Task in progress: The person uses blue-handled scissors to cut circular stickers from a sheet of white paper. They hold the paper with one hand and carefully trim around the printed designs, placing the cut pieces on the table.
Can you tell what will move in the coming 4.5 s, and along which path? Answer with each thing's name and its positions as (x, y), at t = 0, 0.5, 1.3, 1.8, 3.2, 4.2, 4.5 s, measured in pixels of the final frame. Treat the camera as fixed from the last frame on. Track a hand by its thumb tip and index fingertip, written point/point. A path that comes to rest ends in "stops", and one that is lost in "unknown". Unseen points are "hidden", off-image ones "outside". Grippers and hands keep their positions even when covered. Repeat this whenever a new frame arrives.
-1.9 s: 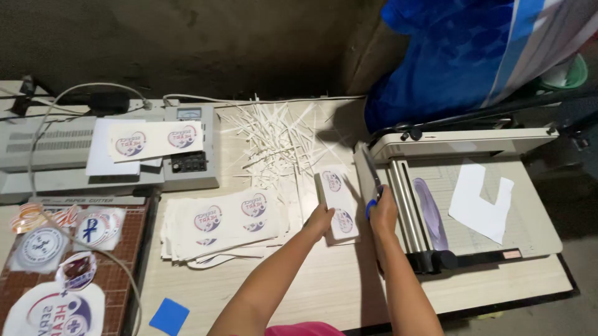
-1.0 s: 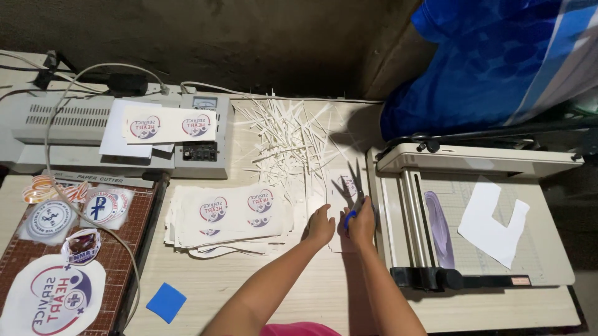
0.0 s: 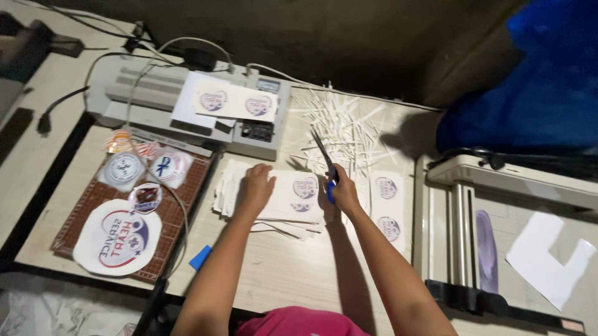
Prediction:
blue-handled scissors: (331, 168) (332, 157) (385, 144) (402, 149) (357, 178) (347, 187) (367, 162)
white sheet with two heart logos: (283, 187) (289, 186) (329, 162) (312, 141) (304, 124) (309, 143) (320, 173)
left hand: (275, 178)/(270, 168) (272, 190)/(263, 176) (320, 162)/(328, 167) (314, 144)/(314, 155) (309, 132)/(317, 133) (312, 149)/(315, 148) (319, 177)/(321, 178)
right hand: (327, 180)/(334, 163) (327, 170)/(333, 155) (367, 158)/(373, 140) (382, 153)/(392, 137) (342, 197)/(347, 179) (340, 196)/(340, 185) (373, 173)/(349, 165)

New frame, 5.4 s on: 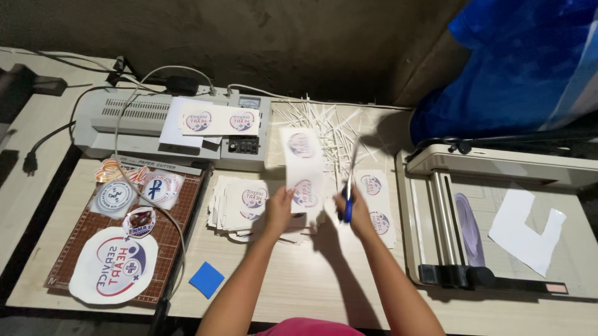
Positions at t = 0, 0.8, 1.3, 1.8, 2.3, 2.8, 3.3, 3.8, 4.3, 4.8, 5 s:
blue-handled scissors: (349, 187) (328, 228) (330, 214) (330, 213) (334, 202) (335, 195) (344, 186) (350, 180) (349, 176) (358, 166) (366, 160)
white sheet with two heart logos: (303, 170) (302, 142) (310, 137) (309, 138) (317, 141) (318, 142) (330, 153) (332, 162) (329, 172) (316, 196) (318, 197)
left hand: (292, 190)/(294, 191) (285, 169)/(283, 159) (295, 170)/(293, 161) (295, 169)/(295, 162) (300, 170)/(298, 160) (303, 169)/(304, 158) (309, 176)/(310, 166) (311, 183)/(313, 173) (307, 191)/(311, 181) (291, 200)/(297, 196) (291, 195)/(298, 194)
right hand: (336, 195)/(342, 191) (317, 246)/(326, 224) (320, 235)/(320, 212) (320, 229)/(320, 216) (327, 222)/(321, 203) (322, 205)/(324, 201) (328, 192)/(330, 179) (338, 187)/(339, 173) (337, 182)/(337, 177) (353, 168)/(344, 175) (351, 175)/(356, 159)

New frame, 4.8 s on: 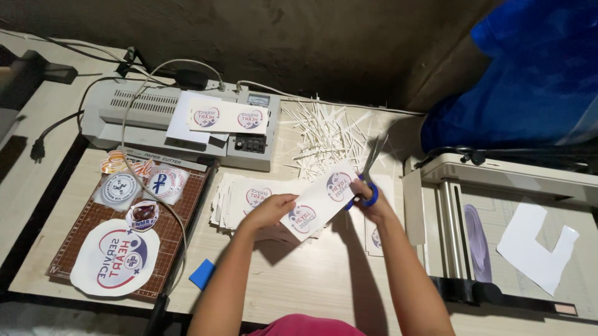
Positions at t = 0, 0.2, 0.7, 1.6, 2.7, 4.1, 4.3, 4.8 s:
blue-handled scissors: (365, 174) (374, 167) (373, 171) (344, 199) (336, 207) (330, 215) stops
white sheet with two heart logos: (320, 202) (323, 203) (304, 173) (297, 160) (299, 168) (311, 129) (315, 132) (315, 134)
left hand: (295, 204)/(302, 200) (296, 199)/(302, 198) (320, 178)/(326, 187) (311, 163)/(318, 173) (314, 176)/(316, 193) (301, 153)/(296, 164) (305, 156)/(298, 170) (305, 158)/(305, 164)
right hand: (361, 175)/(350, 181) (358, 183)/(363, 166) (353, 181)/(367, 164) (343, 225)/(334, 193) (335, 214)/(330, 206) (324, 244)/(321, 210) (330, 237)/(322, 206) (320, 231)/(322, 215)

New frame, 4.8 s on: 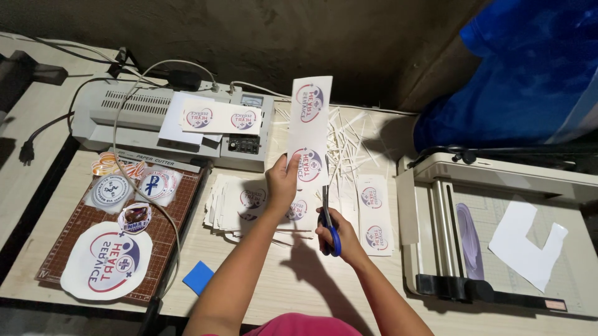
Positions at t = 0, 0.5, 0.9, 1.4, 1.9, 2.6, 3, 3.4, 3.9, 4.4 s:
blue-handled scissors: (326, 208) (334, 201) (343, 198) (349, 196) (351, 192) (347, 189) (342, 190) (424, 203) (398, 207) (383, 205)
white sheet with two heart logos: (308, 132) (323, 140) (333, 149) (338, 152) (337, 162) (326, 179) (320, 178) (351, 191) (388, 204) (376, 203)
left hand: (299, 156)/(299, 162) (309, 165)/(312, 174) (317, 172)/(319, 180) (319, 178)/(324, 183) (319, 185)/(324, 189) (316, 197)/(320, 200) (305, 195)/(312, 197) (330, 211)/(330, 212) (373, 227)/(371, 230) (364, 229)/(360, 221)
right hand: (315, 229)/(316, 213) (322, 215)/(323, 203) (332, 209)/(330, 195) (330, 207)/(329, 192) (333, 201)/(333, 189) (334, 196)/(336, 184) (335, 198)/(336, 192) (413, 215)/(428, 203) (402, 222)/(405, 207) (377, 218)/(387, 203)

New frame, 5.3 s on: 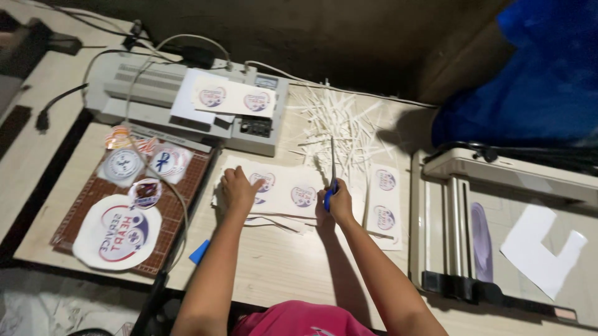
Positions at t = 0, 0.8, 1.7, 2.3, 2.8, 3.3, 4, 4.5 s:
blue-handled scissors: (334, 180) (347, 169) (399, 156) (400, 157) (350, 186) (354, 182) (359, 179) (359, 179)
white sheet with two heart logos: (281, 189) (296, 187) (332, 168) (323, 151) (307, 134) (308, 136) (316, 142) (317, 148)
left hand: (263, 181)/(241, 168) (270, 177)/(260, 166) (314, 167)/(324, 181) (315, 157)/(319, 166) (300, 139)/(306, 149) (301, 140)/(306, 151) (310, 145)/(312, 161) (311, 152)/(311, 170)
right hand: (322, 191)/(332, 180) (333, 182)/(345, 170) (376, 169)/(390, 151) (379, 169)/(392, 151) (343, 217)/(341, 182) (349, 208)/(343, 178) (350, 198)/(348, 179) (347, 194)/(347, 181)

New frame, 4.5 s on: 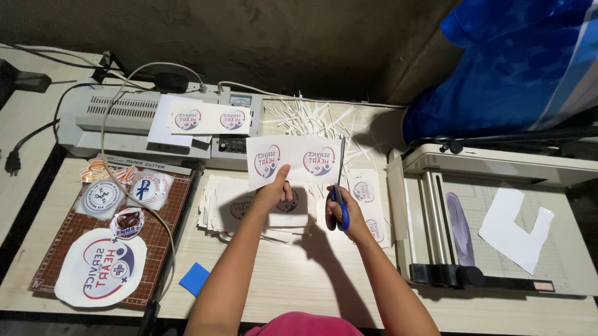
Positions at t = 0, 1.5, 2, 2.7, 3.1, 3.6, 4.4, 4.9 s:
blue-handled scissors: (338, 186) (349, 169) (322, 200) (323, 202) (330, 192) (337, 189) (343, 190) (348, 193)
white sheet with two heart logos: (293, 161) (305, 140) (297, 124) (300, 127) (311, 137) (318, 146) (325, 159) (328, 168)
left hand: (288, 165)/(291, 182) (291, 155)/(292, 160) (283, 142)/(279, 152) (285, 144)/(283, 154) (295, 152)/(292, 163) (302, 161)/(302, 169) (308, 172)/(308, 180) (313, 182)/(312, 191)
right hand: (328, 202)/(327, 188) (335, 185)/(344, 163) (326, 232)/(312, 199) (314, 220)/(314, 206) (321, 209)/(319, 197) (324, 203)/(323, 192) (326, 199)/(327, 182) (335, 194)/(336, 179)

